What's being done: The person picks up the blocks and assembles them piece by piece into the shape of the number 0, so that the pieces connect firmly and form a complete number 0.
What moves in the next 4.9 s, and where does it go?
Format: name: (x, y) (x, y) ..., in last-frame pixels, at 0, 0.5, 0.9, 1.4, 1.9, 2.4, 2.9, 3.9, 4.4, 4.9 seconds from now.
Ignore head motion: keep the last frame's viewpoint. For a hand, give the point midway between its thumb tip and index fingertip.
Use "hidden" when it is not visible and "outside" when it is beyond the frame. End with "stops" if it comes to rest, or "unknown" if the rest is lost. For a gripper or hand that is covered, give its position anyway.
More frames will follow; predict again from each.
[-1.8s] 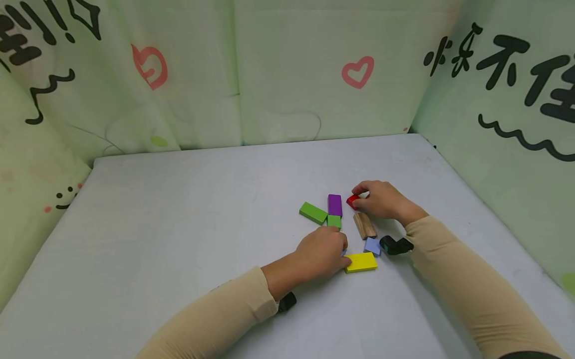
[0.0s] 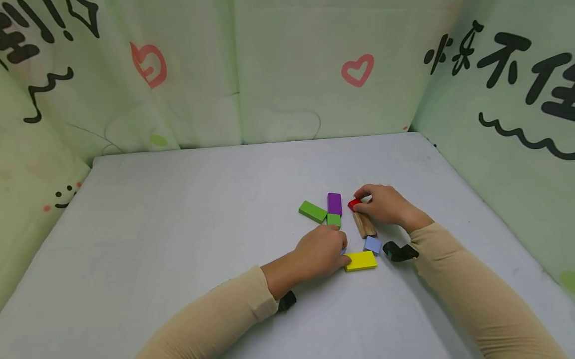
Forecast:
right hand: (361, 202) (361, 203) (364, 204) (368, 220) (370, 232) stops

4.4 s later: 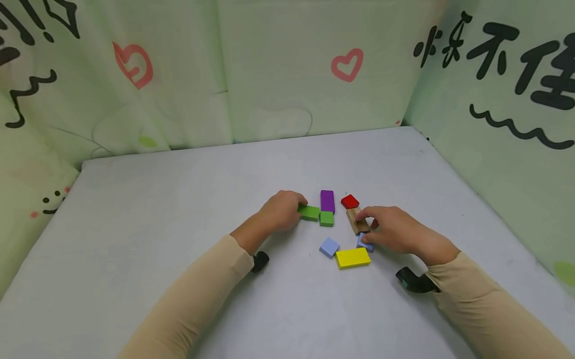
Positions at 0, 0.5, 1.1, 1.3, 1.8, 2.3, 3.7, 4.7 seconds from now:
long green block: (308, 212) (304, 211) (305, 215) (306, 218) (313, 231) (319, 233) (320, 214) (320, 219)
small green square block: (327, 218) (327, 218) (327, 218) (327, 218) (327, 218) (327, 218) (326, 200) (326, 201)
long purple block: (327, 200) (327, 200) (327, 200) (327, 200) (327, 200) (327, 200) (329, 185) (329, 185)
left hand: (310, 207) (313, 212) (312, 213) (312, 215) (320, 228) (326, 230) (326, 212) (326, 218)

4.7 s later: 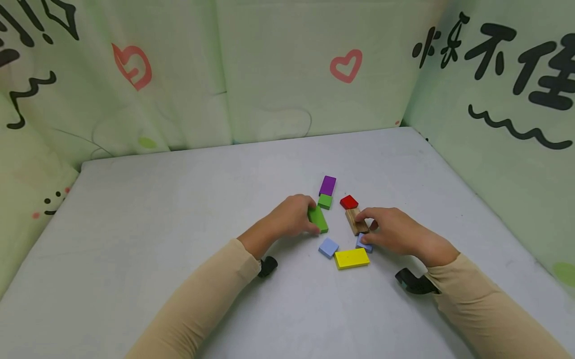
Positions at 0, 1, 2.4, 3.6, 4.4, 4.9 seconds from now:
left hand: (325, 219) (329, 221) (329, 223) (329, 224) (330, 219) (328, 197)

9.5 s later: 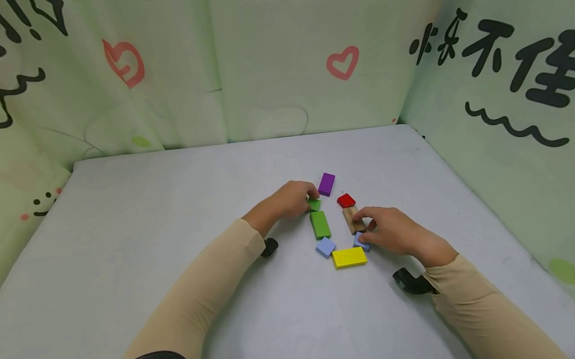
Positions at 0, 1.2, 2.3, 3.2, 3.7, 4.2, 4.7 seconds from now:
right hand: (361, 229) (361, 229) (352, 198) (348, 197) (350, 198) (348, 191) (340, 179)

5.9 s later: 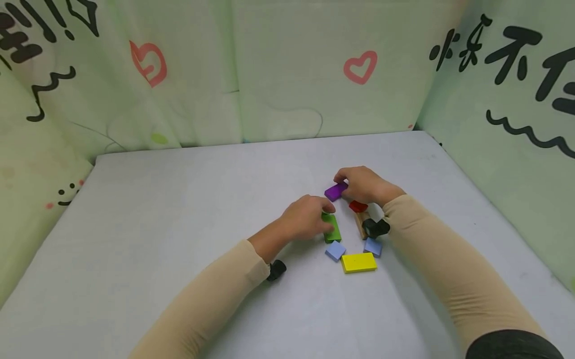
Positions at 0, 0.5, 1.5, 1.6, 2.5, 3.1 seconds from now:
left hand: (340, 219) (347, 237) stops

